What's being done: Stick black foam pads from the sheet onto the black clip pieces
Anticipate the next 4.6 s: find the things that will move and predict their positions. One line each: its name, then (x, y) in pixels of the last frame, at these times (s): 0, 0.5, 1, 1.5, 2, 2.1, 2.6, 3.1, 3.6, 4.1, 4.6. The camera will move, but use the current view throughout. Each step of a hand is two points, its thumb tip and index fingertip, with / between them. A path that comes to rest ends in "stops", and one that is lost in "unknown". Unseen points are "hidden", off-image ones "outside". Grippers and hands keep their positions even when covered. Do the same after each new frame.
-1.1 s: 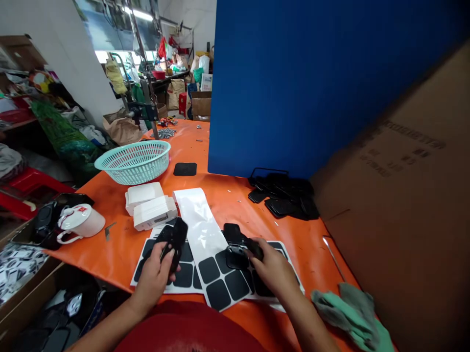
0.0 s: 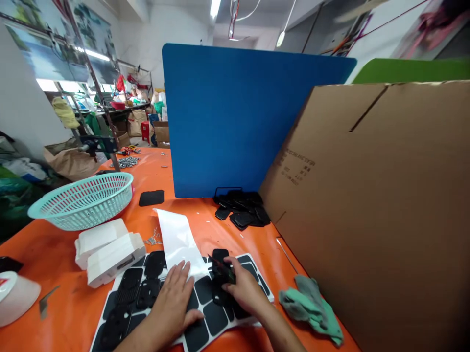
black and green utility knife: (223, 268) (242, 244) (243, 223) (235, 275) (238, 267) (239, 269) (231, 291) (261, 280) (239, 290) (242, 291) (239, 265)
black hinged clip piece: hidden hidden (237, 219) (227, 281) (218, 284) (218, 286) (197, 293) (204, 300) (218, 273) (220, 273) (212, 297)
black hinged clip piece: (221, 276) (158, 284) (148, 283) (138, 283) stops
left hand: (200, 313)/(197, 278) (162, 279)/(155, 269) unknown
right hand: (229, 285)/(223, 260) (240, 250)/(234, 241) (246, 231)/(239, 218) (232, 255)/(223, 290) (222, 270)/(222, 269) (223, 273)/(222, 267) (214, 305)/(215, 297) (248, 282)/(247, 283) (248, 300)/(241, 296) (249, 300)/(243, 297) (242, 272)/(245, 269)

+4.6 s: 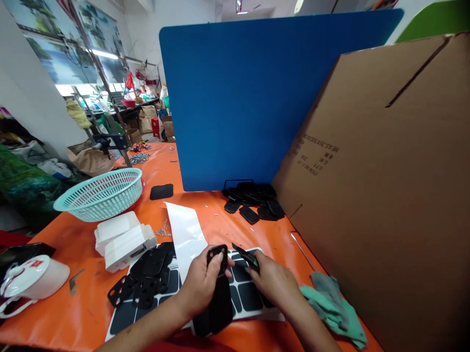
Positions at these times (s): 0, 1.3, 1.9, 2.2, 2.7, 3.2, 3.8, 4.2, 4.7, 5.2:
black and green utility knife: (248, 258) (237, 236) stops
green cloth: (334, 308) (315, 312) (205, 317) (203, 342) outside outside (310, 312) (310, 317) stops
black hinged clip piece: (217, 288) (216, 268) (210, 261) (201, 271) hidden hidden (187, 340) outside outside outside
left hand: (224, 252)/(231, 257) (219, 252)/(227, 257) (199, 254)/(240, 264) (188, 260)/(228, 270) unknown
right hand: (251, 266)/(254, 262) (320, 312)/(311, 298) (217, 284)/(218, 252) (199, 303)/(200, 266) (185, 346)/(185, 298) (198, 333)/(194, 292) (297, 302)/(299, 282) (230, 342)/(228, 341) (210, 333)/(210, 338) outside

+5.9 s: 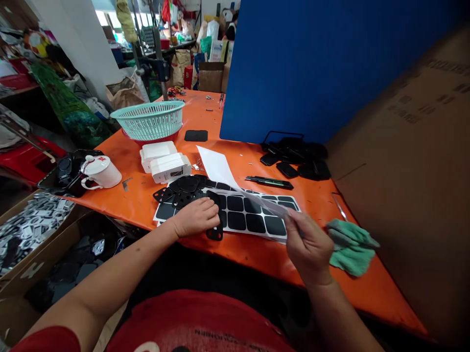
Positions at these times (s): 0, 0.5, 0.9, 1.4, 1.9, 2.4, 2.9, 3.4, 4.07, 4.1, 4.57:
white backing sheet with a few pads: (239, 188) (231, 206) (231, 209) (234, 217) (246, 211) (244, 193) stops
black hinged clip piece: (214, 221) hidden hidden hidden (215, 197) (217, 202) (217, 210) (223, 241) stops
black foam pad: (226, 217) (228, 225) (229, 241) (232, 260) (270, 256) (264, 237) (245, 231) (231, 267) (225, 265) stops
black foam pad: (229, 239) (230, 253) (221, 264) (228, 278) (240, 260) (244, 236) stops
black foam pad: (245, 218) (248, 229) (245, 241) (258, 238) (271, 235) (259, 217) stops
left hand: (214, 215)/(213, 219) (218, 211)/(218, 219) (231, 226)/(220, 231) (238, 244)/(233, 253) (241, 213)/(234, 222) (230, 218)/(214, 205) (222, 220)/(216, 214) (211, 237)/(219, 249) stops
right hand: (281, 220)/(276, 208) (248, 263)/(234, 258) (243, 285)/(234, 267) (247, 256)/(240, 245) (279, 267)/(272, 264) (275, 234)/(274, 234) (259, 228)/(258, 229) (238, 255)/(243, 260) (233, 254)/(238, 261) stops

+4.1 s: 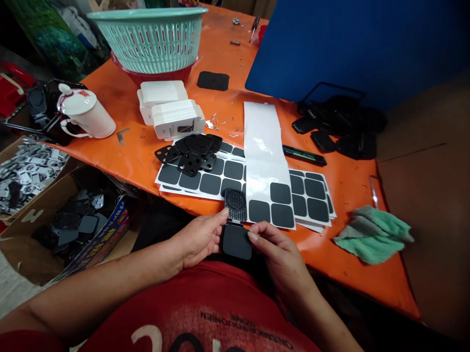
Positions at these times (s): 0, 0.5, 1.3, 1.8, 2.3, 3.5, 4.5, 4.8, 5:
white backing sheet with a few pads: (265, 163) (265, 163) (265, 163) (265, 163) (265, 163) (265, 166) (291, 180) (295, 180) (287, 180)
black hinged clip piece: (235, 219) (235, 219) (234, 208) (165, 186) hidden hidden hidden hidden hidden
black foam pad: (237, 242) (237, 242) (220, 224) (157, 211) hidden hidden hidden hidden hidden
black foam pad: (259, 211) (259, 211) (259, 211) (259, 211) (259, 211) (256, 222) (244, 232) (247, 236) (257, 235)
black foam pad: (281, 193) (281, 193) (281, 193) (281, 193) (281, 193) (276, 197) (280, 208) (281, 211) (282, 214)
left hand: (226, 210)/(237, 227) (224, 208)/(234, 226) (235, 230)/(230, 218) (165, 194)/(152, 194) (110, 207)/(98, 203) (263, 206)/(250, 212) (254, 215)/(250, 220) (259, 209)/(254, 220) (251, 202)/(246, 216)
right hand: (248, 232)/(251, 238) (248, 231)/(251, 238) (239, 230)/(243, 243) (269, 212)/(269, 205) (257, 216)/(262, 195) (259, 224)/(261, 207) (260, 224)/(258, 217) (261, 228)/(252, 221) (273, 240)/(262, 240)

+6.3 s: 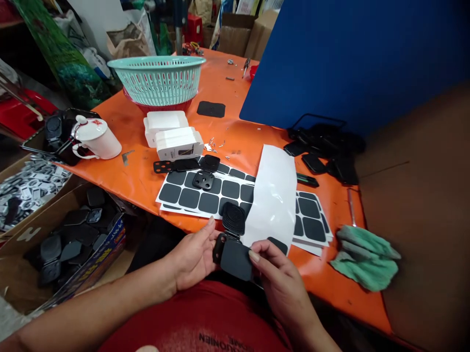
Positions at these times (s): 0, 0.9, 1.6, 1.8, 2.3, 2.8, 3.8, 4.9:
white backing sheet with a few pads: (272, 203) (272, 203) (272, 203) (272, 203) (272, 203) (279, 211) (270, 220) (263, 202)
black hinged clip piece: (230, 231) (231, 232) (232, 233) (231, 234) (218, 229) hidden hidden hidden
black foam pad: (236, 260) (233, 257) (230, 256) (229, 254) (201, 242) hidden hidden hidden
black foam pad: (278, 245) (278, 245) (278, 245) (278, 245) (278, 245) (279, 251) (282, 262) (269, 247)
left hand: (217, 216)/(232, 239) (220, 220)/(236, 244) (228, 234)/(234, 242) (232, 252)/(233, 243) (210, 247)/(200, 237) (71, 204)/(53, 207) (265, 248)/(268, 233) (259, 223)/(260, 214)
right hand: (251, 250)/(252, 255) (245, 249)/(248, 253) (243, 248)/(245, 254) (243, 248)/(243, 254) (233, 252)/(232, 260) (258, 235)/(254, 233) (271, 260)/(274, 243) (290, 247)/(278, 247)

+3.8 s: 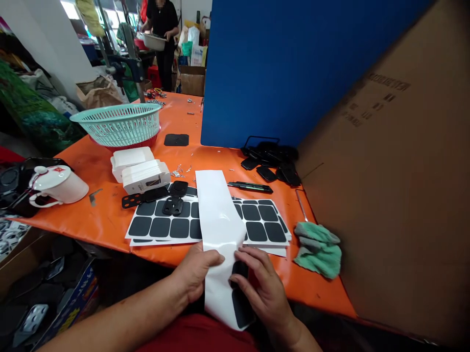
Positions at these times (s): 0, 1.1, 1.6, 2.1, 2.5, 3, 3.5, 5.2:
white backing sheet with a few pads: (221, 235) (217, 219) (210, 219) stops
black hinged clip piece: (175, 198) (175, 198) (175, 198) (184, 202) (194, 256) (197, 258) (195, 258) hidden
black foam pad: (239, 272) (225, 260) (260, 258) (227, 257) (210, 276) (201, 281) (199, 281) hidden
left hand: (226, 262)/(230, 247) (218, 239)/(221, 230) (215, 217)/(204, 217) (182, 205)/(180, 205) (191, 248)/(193, 257) (190, 245)/(196, 261) (191, 244)/(194, 262) unknown
right hand: (238, 272)/(236, 255) (245, 256)/(234, 258) (283, 265)/(284, 267) (243, 259)/(246, 258) (224, 266)/(228, 269) (212, 271)/(218, 276) (211, 271)/(217, 276) (234, 251)/(240, 235)

